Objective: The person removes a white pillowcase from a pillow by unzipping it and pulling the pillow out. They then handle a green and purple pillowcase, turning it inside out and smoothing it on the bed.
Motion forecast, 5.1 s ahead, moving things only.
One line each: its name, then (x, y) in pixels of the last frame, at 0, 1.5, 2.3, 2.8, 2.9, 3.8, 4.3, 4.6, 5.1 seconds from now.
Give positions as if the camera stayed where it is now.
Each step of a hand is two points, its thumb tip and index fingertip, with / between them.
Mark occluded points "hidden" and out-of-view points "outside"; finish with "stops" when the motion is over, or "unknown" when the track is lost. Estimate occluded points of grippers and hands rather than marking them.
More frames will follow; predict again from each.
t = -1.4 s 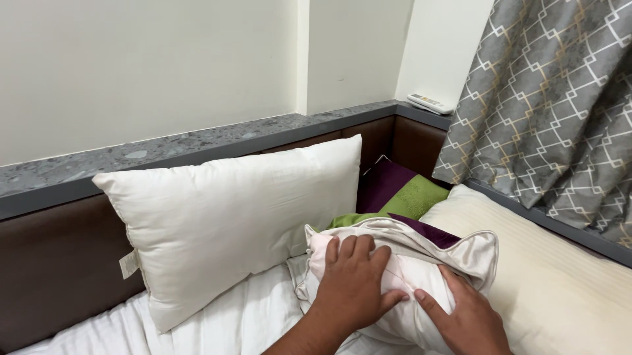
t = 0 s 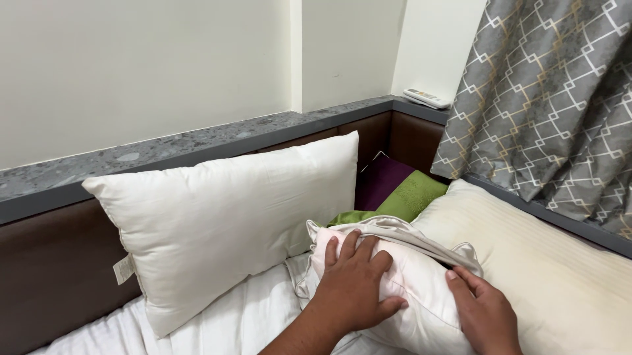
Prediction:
pale pink and white cushion insert: (405, 291) (387, 286) (407, 283) (405, 277) (404, 276) (395, 292) (346, 268) (342, 265) (334, 249)
green and purple pillowcase with cream back: (410, 237) (405, 234) (404, 241) (403, 243) (407, 242) (430, 249) (412, 241) (400, 310) (397, 293)
left hand: (401, 306)/(384, 263) (339, 281)/(329, 231) (363, 293)/(360, 239) (339, 272)/(348, 245) (336, 272)/(347, 246) (379, 249)/(376, 208) (366, 275)/(385, 259) (362, 267)/(378, 253) (333, 226)/(342, 213)
right hand: (451, 276)/(458, 271) (443, 274)/(446, 267) (410, 293)/(421, 275) (418, 287)/(428, 278) (419, 288)/(429, 278) (471, 264)/(477, 261) (464, 264)/(433, 262) (441, 287)/(434, 277) (465, 289)/(463, 287)

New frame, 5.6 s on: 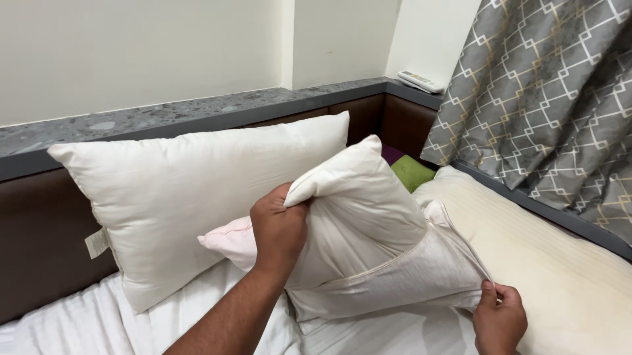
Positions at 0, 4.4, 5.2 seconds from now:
pale pink and white cushion insert: (336, 222) (360, 263) (370, 260)
green and purple pillowcase with cream back: (405, 276) (272, 251) (272, 251)
left hand: (306, 196)/(312, 183) (310, 237)/(308, 250) (334, 238)/(329, 242)
right hand: (485, 282)/(490, 288) (448, 284)/(491, 276) (395, 268)/(414, 237)

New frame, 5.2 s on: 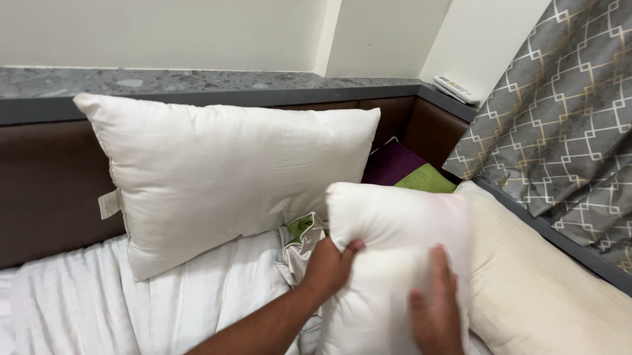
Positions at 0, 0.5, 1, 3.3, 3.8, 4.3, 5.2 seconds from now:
pale pink and white cushion insert: (397, 271) (507, 247) (423, 280) hidden hidden (585, 276) (618, 292)
green and purple pillowcase with cream back: (301, 247) (301, 247) (301, 247) (353, 288) (355, 290) (360, 288) (366, 281)
left hand: (364, 243)/(355, 246) (423, 244)/(441, 226) (338, 272)/(324, 261) (295, 280)/(297, 277) (308, 284)/(300, 279) (305, 283)/(298, 276) (303, 230)/(309, 238)

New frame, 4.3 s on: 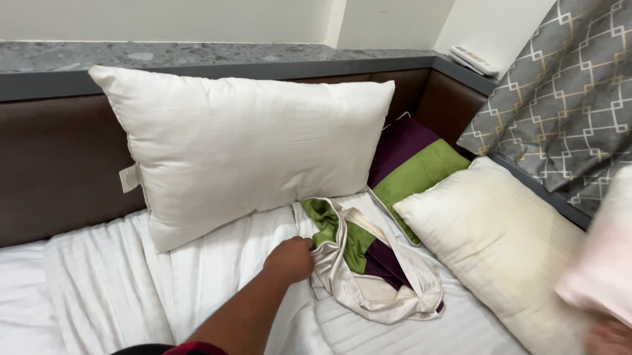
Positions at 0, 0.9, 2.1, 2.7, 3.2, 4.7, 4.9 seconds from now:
pale pink and white cushion insert: (604, 256) outside stops
green and purple pillowcase with cream back: (373, 264) (375, 256) (453, 261) (482, 281) (420, 304) stops
left hand: (317, 259)/(311, 253) (315, 208)/(321, 216) (347, 174)/(353, 165) (372, 190)/(343, 140) (326, 258)/(316, 240) (320, 248)/(304, 225) (320, 254)/(299, 238)
right hand: outside/(605, 313) (470, 300)/(462, 304) (588, 294)/(590, 286) (594, 285)/(615, 261) (468, 327)/(491, 320) (452, 316)/(512, 303) (450, 340)/(512, 346)

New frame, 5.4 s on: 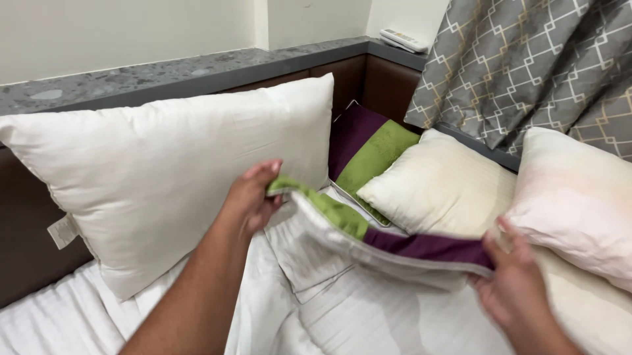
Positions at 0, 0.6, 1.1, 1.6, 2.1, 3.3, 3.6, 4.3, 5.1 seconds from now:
green and purple pillowcase with cream back: (375, 242) (413, 64) (343, 246) (346, 264) (345, 256) (337, 263) stops
left hand: (276, 167)/(279, 164) (275, 17)/(279, 11) (252, 253)/(254, 255) (261, 257)/(262, 248) (308, 300)/(309, 255) (299, 284)/(293, 246) stops
right hand: (491, 238)/(497, 216) (563, 80)/(570, 73) (418, 310)/(413, 306) (395, 336)/(392, 329) (363, 316)/(365, 284) (408, 274)/(432, 254) (344, 302)/(348, 270) (374, 284)/(391, 255) (427, 264)/(425, 256)

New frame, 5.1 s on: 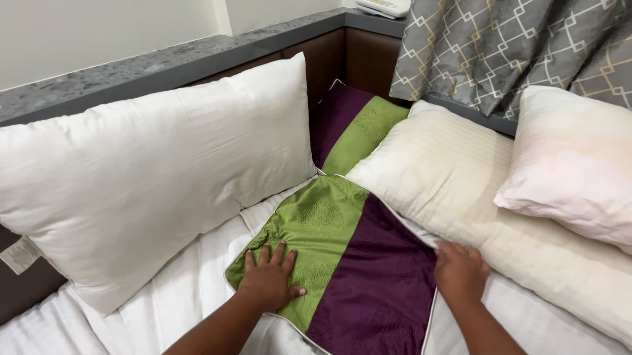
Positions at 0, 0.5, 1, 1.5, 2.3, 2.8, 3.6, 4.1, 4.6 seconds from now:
green and purple pillowcase with cream back: (341, 261) (326, 291) (325, 285) (327, 278) (398, 99) (339, 263) (339, 250) (354, 238) (337, 260)
left hand: (306, 290)/(293, 248) (306, 266)/(291, 249) (324, 243)/(345, 218) (322, 225)/(327, 210) (237, 75)/(230, 72) (235, 271)/(234, 268) (272, 202)/(278, 191) (298, 164)/(303, 160) (257, 215)/(262, 209)
right hand: (439, 251)/(435, 243) (399, 350)/(392, 352) (419, 350)/(393, 318) (415, 285)/(405, 279) (525, 144)/(550, 110) (430, 320)/(415, 308) (427, 253)/(421, 235) (419, 194)/(427, 175) (425, 240)/(424, 232)

